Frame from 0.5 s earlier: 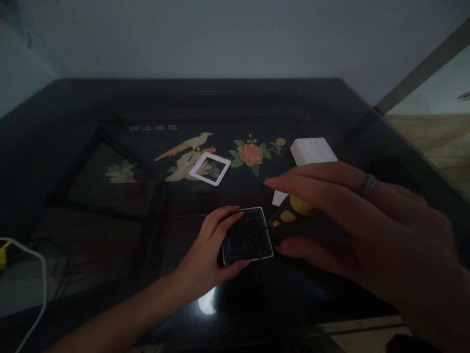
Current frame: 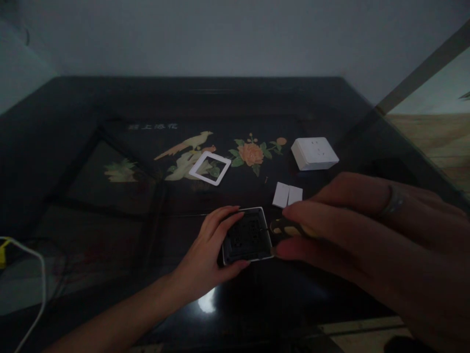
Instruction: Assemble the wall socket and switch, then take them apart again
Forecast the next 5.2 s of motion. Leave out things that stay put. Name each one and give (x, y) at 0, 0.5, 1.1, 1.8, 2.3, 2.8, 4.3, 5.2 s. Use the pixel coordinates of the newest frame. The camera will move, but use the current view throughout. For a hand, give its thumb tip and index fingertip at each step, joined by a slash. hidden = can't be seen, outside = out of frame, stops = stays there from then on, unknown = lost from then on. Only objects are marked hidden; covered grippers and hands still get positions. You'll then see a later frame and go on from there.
yellow and black screwdriver: hidden hidden (291, 221) (288, 213) (286, 215) (294, 215) (287, 195) (255, 202)
left hand: (244, 259)/(244, 216) (245, 260)/(243, 215) (245, 259)/(244, 216) (244, 259)/(244, 216) (244, 259)/(244, 216) (245, 258)/(244, 215) (228, 236)/(233, 211) (264, 177)/(265, 173)

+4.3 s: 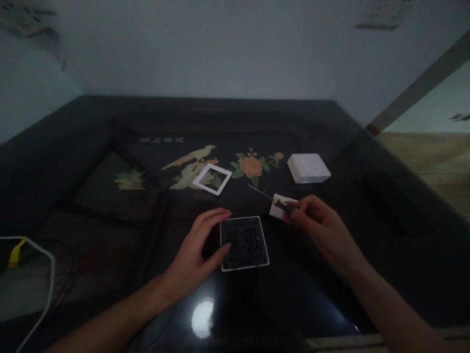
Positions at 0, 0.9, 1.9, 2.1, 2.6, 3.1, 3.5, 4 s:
yellow and black screwdriver: (281, 205) (252, 212) (249, 206) stops
black switch base in white box: (244, 243) (241, 243) (245, 246) (248, 250) (251, 252) (247, 257) stops
small metal screw: hidden hidden (235, 224) (234, 236) (236, 244) stops
left hand: (226, 241)/(232, 218) (262, 188)/(263, 184) (228, 224)/(232, 224) (230, 239)/(233, 239) (234, 246)/(237, 246) (233, 246)/(234, 244) (233, 244)/(235, 245) (233, 248)/(235, 248)
right hand: (291, 208)/(301, 211) (265, 223)/(255, 220) (258, 269)/(248, 229) (261, 271)/(251, 232) (261, 274)/(253, 226) (238, 283)/(230, 233) (238, 274)/(230, 235) (237, 279)/(230, 235)

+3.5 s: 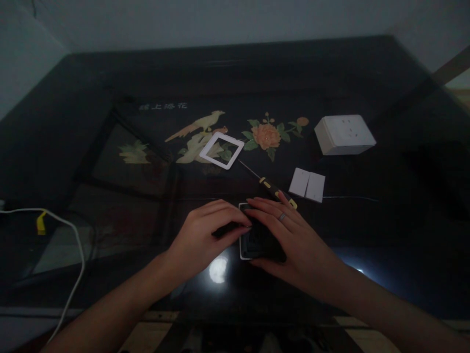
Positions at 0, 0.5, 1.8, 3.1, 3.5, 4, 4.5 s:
right hand: (253, 254)/(244, 215) (252, 257)/(244, 215) (251, 256)/(243, 213) (270, 268)/(252, 212) (265, 260)/(250, 213) stops

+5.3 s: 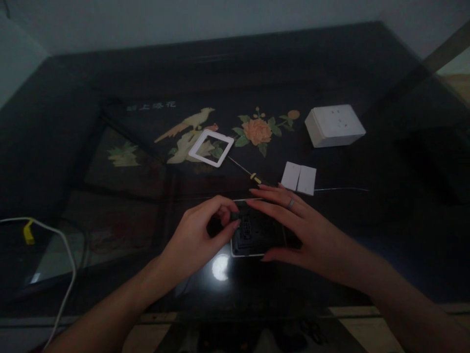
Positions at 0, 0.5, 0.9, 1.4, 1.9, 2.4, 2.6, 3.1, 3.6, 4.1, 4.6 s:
yellow and black screwdriver: (255, 177) (255, 177) (268, 187) (271, 175) (163, 173) (167, 185) (171, 189) (172, 206) (178, 215) (187, 226) (225, 215)
left hand: (233, 219)/(236, 214) (234, 217)/(235, 215) (254, 188)/(268, 183) (266, 177)/(276, 171) (165, 169)/(105, 114) (180, 195)/(124, 143) (185, 197)/(127, 147) unknown
right hand: (261, 253)/(247, 204) (295, 196)/(285, 174) (302, 190)/(291, 176) (319, 182)/(307, 169) (261, 266)/(248, 203) (260, 252)/(246, 205) stops

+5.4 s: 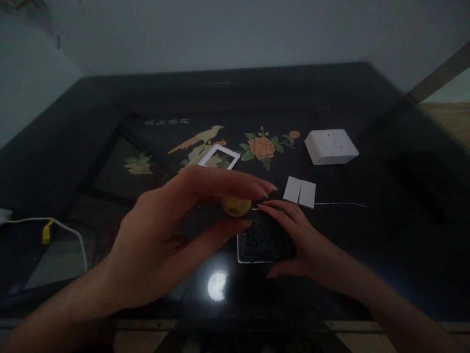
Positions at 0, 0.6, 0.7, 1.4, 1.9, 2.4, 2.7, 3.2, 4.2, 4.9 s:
yellow and black screwdriver: (236, 206) (239, 227) (219, 222) (236, 214) (231, 216) (225, 201) (222, 211) (223, 209) (213, 212) (238, 220)
left hand: (244, 229)/(262, 192) (245, 244)/(261, 209) (257, 250)/(251, 187) (240, 224)/(262, 201) (242, 216)/(245, 204) (237, 207)/(241, 185) (248, 222)/(246, 203) (247, 217)/(249, 195) (246, 221)/(239, 205) (246, 230)/(267, 208)
right hand: (266, 270)/(256, 207) (270, 266)/(258, 205) (269, 265)/(258, 205) (269, 266)/(258, 206) (269, 266)/(259, 204) (270, 265)/(259, 203) (270, 279)/(257, 206) (271, 269)/(256, 205) stops

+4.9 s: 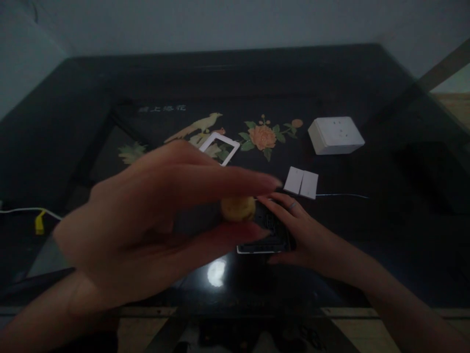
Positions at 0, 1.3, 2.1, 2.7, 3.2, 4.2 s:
yellow and black screwdriver: (239, 209) (249, 197) (266, 213) (258, 205) (251, 206) (213, 135)

